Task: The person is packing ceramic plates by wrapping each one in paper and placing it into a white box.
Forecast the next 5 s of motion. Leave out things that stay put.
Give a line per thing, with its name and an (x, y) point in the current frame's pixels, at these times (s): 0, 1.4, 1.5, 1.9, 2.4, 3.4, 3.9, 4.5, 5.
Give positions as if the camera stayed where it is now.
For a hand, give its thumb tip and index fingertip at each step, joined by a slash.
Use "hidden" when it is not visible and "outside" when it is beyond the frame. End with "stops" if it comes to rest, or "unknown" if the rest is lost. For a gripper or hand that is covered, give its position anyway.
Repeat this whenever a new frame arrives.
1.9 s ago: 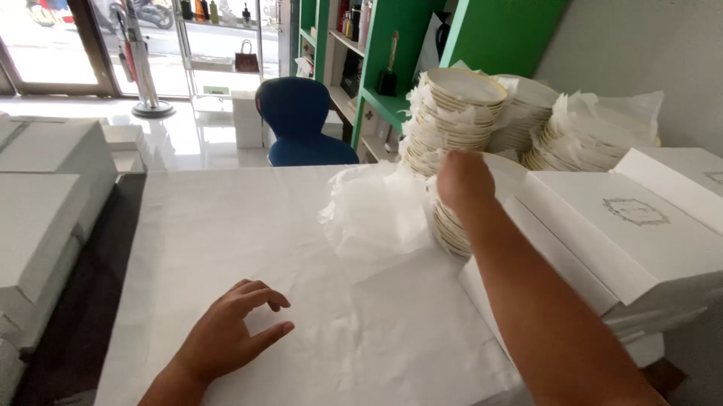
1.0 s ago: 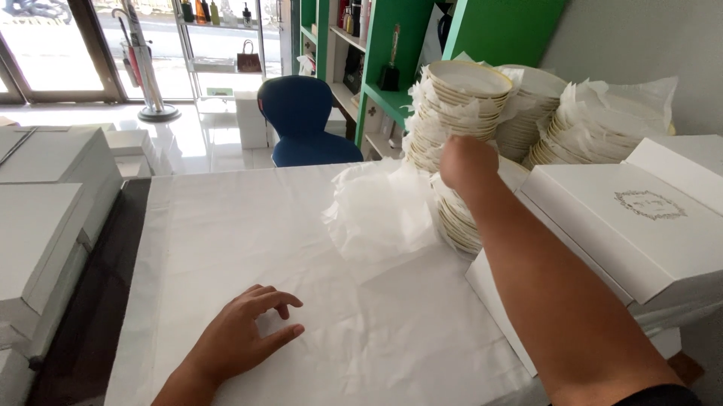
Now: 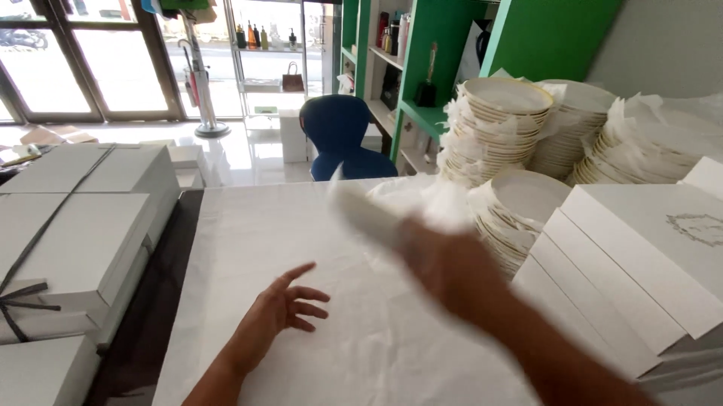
yellow-rimmed ceramic plate: (378, 222) (328, 350) (328, 351) (329, 348) (330, 348) (331, 337) (410, 301) (447, 314) (440, 303)
yellow-rimmed ceramic plate: (376, 230) (331, 357) (330, 357) (330, 354) (332, 355) (332, 349) (331, 359) stops
white tissue paper sheet: (444, 209) (433, 262) (448, 234) (427, 191) (418, 222) hidden hidden hidden hidden
white tissue paper sheet: hidden hidden hidden hidden hidden hidden (315, 325) (324, 332) (337, 307)
left hand: (282, 276)/(316, 265) (294, 302)/(307, 298) (293, 304)/(305, 298) (292, 308)/(307, 301) (296, 307)/(309, 303) (295, 279)/(309, 271) (261, 271)/(277, 293) (281, 275)/(280, 269) (303, 297)/(298, 290)
right hand: (406, 253)/(405, 226) (430, 282)/(451, 297) (432, 260)/(452, 277) (426, 210)/(462, 199) (413, 237)/(425, 239) (349, 279)/(352, 299) (420, 242)/(409, 251) (437, 266)/(437, 270) (379, 335)/(389, 231)

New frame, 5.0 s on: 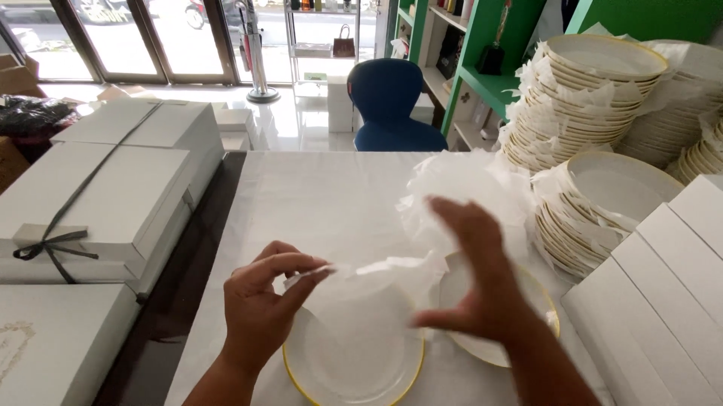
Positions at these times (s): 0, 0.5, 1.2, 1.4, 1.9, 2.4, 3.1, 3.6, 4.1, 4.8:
yellow-rimmed ceramic plate: (503, 310) (503, 310) (503, 310) (503, 310) (503, 310) (503, 310) (503, 310) (503, 310) (491, 308) (396, 288)
white tissue paper sheet: (367, 288) (396, 295) (357, 302) (376, 310) (387, 295) (391, 277) (352, 339) stops
left hand: (329, 274)/(325, 265) (324, 260)/(329, 256) (372, 333)/(342, 252) (359, 301)/(352, 282) (317, 256)/(338, 272) (328, 264)/(325, 264) (294, 314)/(301, 316) (308, 273)/(284, 254) (307, 274)/(305, 290) (304, 275)/(298, 291)
right hand: (411, 327)/(435, 210) (476, 269)/(462, 262) (397, 329)/(414, 332) (408, 322)/(417, 317) (443, 246)/(432, 238) (457, 254)/(461, 257) (411, 405)/(415, 395) (477, 240)/(498, 252) (553, 314)/(564, 306) (472, 288)/(464, 259)

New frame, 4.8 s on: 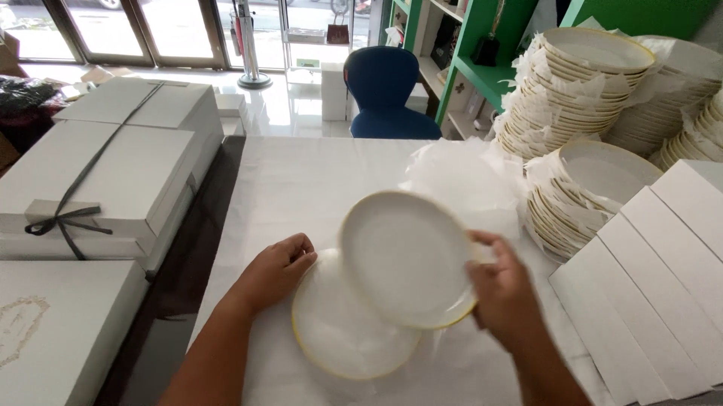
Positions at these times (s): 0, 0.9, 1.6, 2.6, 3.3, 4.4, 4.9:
yellow-rimmed ceramic plate: (408, 259) (363, 305) (363, 310) stops
white box with gold emblem: (36, 329) (36, 329) (36, 329) (130, 288) (356, 220) (352, 229) (346, 235)
left hand: (311, 255)/(305, 269) (312, 258)/(308, 271) (323, 266)/(310, 271) (282, 246)/(276, 250) (332, 237)/(300, 193) (342, 258)/(306, 209) (365, 275)/(321, 221)
right hand: (470, 265)/(463, 240) (428, 293)/(413, 276) (405, 284)/(422, 278) (194, 309)/(161, 250) (384, 242)/(382, 205) (378, 253)/(376, 226) (372, 264)/(363, 231)

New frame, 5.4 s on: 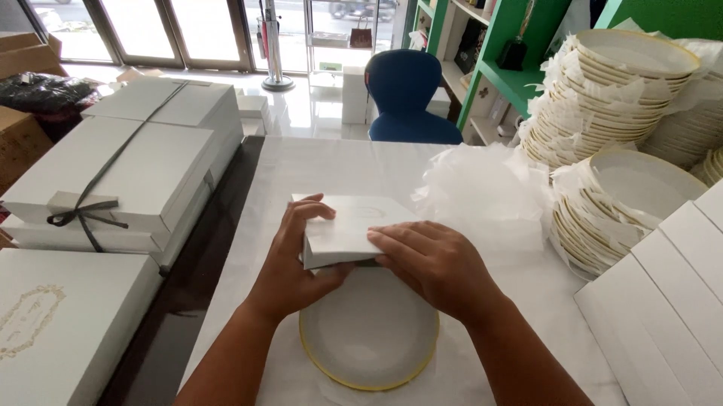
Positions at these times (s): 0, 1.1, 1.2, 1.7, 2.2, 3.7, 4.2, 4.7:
yellow-rimmed ceramic plate: (369, 321) (369, 321) (369, 321) (369, 321) (369, 321) (369, 321) (369, 321) (410, 313)
white box with gold emblem: (359, 229) (365, 233) (363, 231) (336, 216) (342, 222) (372, 221) (357, 189) (362, 207)
left hand: (354, 264)/(331, 220) (310, 219)/(323, 230) (309, 217)/(323, 233) (263, 201)/(292, 210) (272, 202)/(294, 215) (305, 244)/(327, 240) (314, 242)/(331, 202) (326, 257)/(346, 221)
right hand: (379, 259)/(367, 239) (389, 229)/(420, 203) (377, 241)/(432, 187) (418, 216)/(421, 185) (423, 208)/(422, 186) (435, 193)/(442, 197) (402, 312)/(426, 306) (452, 279)/(458, 272)

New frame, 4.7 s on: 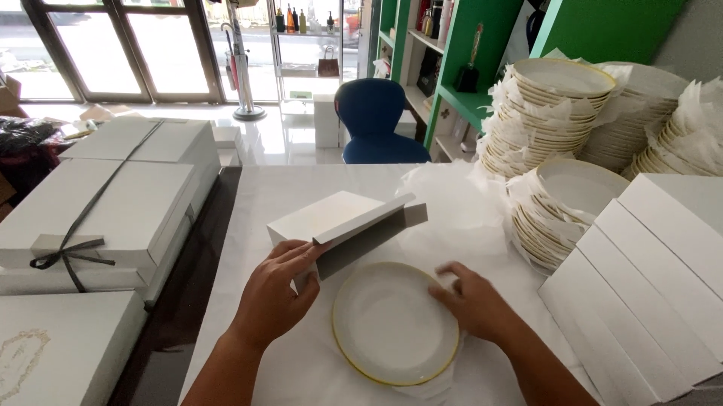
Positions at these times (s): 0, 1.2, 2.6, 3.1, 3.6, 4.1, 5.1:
yellow-rimmed ceramic plate: (395, 323) (427, 287) hidden (353, 223) (359, 226) (359, 239) hidden
white box with gold emblem: (342, 226) (370, 239) (370, 230) (355, 261) (356, 263) (356, 265) (360, 269)
left hand: (312, 275)/(329, 239) (364, 308)/(371, 307) (350, 277)/(332, 251) (329, 276)/(303, 243) (310, 263)/(287, 227) (294, 266)/(288, 248) (277, 268)/(280, 261)
right hand: (430, 285)/(435, 279) (459, 302)/(462, 307) (491, 183)/(479, 202) (390, 243)/(400, 219) (392, 249)/(422, 209) (401, 249)/(438, 207) (438, 251)/(441, 246)

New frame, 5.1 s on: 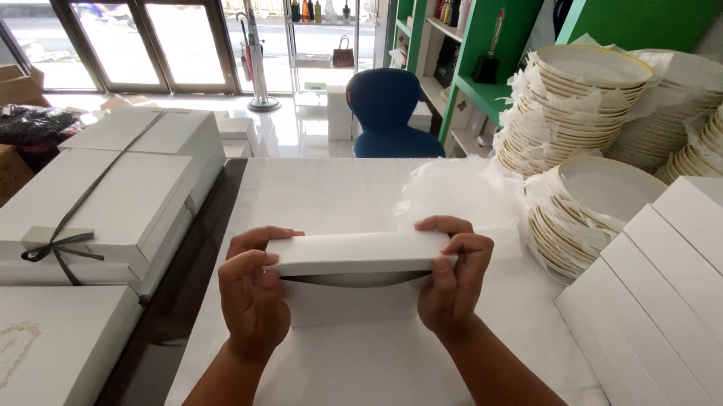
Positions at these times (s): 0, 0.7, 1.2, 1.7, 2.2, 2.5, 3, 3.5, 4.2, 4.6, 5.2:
white box with gold emblem: (357, 274) (354, 273) (355, 269) (355, 269) (354, 275) (348, 276) (364, 331) (374, 376) (308, 211) (280, 175) (269, 172)
left hand: (266, 271)/(269, 263) (283, 264)/(284, 256) (289, 256)/(278, 244) (300, 260)/(303, 250) (312, 274)/(314, 272) (311, 274)/(311, 274) (319, 344)/(310, 332) outside (244, 251)/(246, 277) (255, 251)/(243, 282) (262, 253)/(248, 285)
right hand: (444, 257)/(448, 251) (442, 248)/(432, 242) (419, 244)/(429, 223) (410, 242)/(410, 235) (344, 275)/(325, 265) (371, 272)/(363, 269) (510, 341)/(466, 327) outside/(451, 373) (349, 214)/(367, 208) (300, 177)/(328, 173) (275, 204)/(299, 167)

